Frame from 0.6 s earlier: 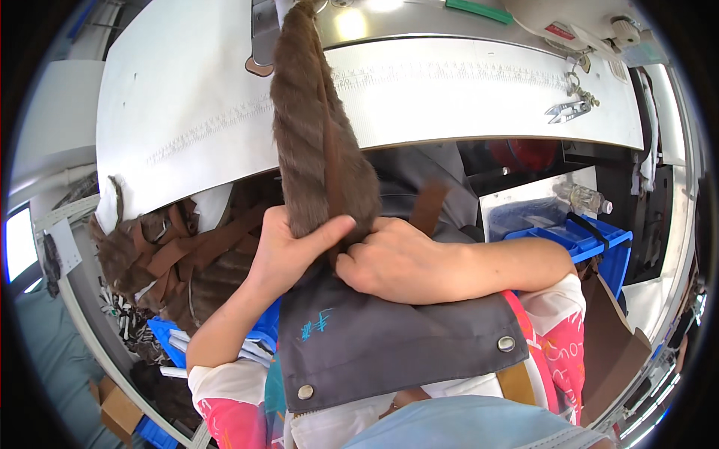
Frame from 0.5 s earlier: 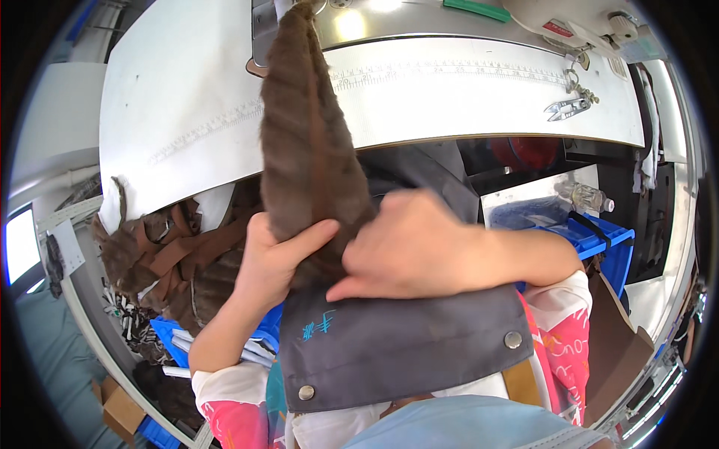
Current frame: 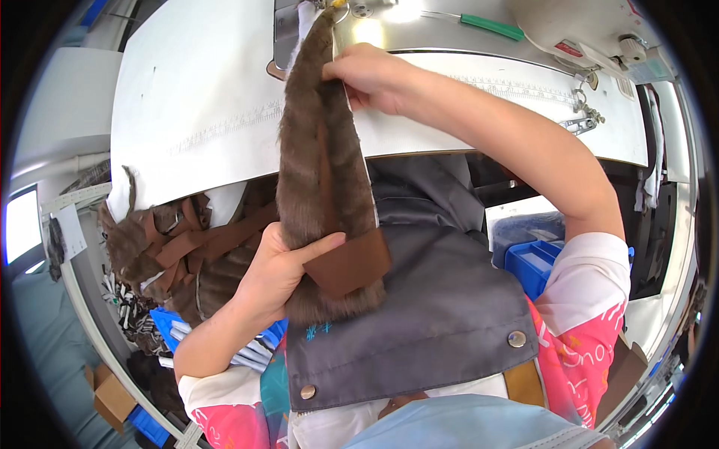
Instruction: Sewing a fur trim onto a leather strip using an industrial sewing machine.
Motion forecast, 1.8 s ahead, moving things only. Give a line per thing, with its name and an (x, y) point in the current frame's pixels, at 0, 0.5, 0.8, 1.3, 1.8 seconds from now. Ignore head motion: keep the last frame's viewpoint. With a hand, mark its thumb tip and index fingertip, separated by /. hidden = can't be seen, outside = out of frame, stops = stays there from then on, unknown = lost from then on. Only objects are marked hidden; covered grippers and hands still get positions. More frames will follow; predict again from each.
brown fur trim with white backing: (315, 174) (332, 173) (329, 171) (335, 175) (331, 167)
brown leather strip: (327, 208) (346, 249) (352, 242) (356, 192) (352, 184)
left hand: (335, 234)/(345, 224) (347, 236)/(353, 248) (338, 255)/(327, 250) (327, 106)/(320, 72) (327, 110)/(327, 75)
right hand: (310, 76)/(312, 87) (337, 184)/(326, 193) (325, 194)/(317, 198) (336, 209)/(325, 222) (573, 133)/(568, 109)

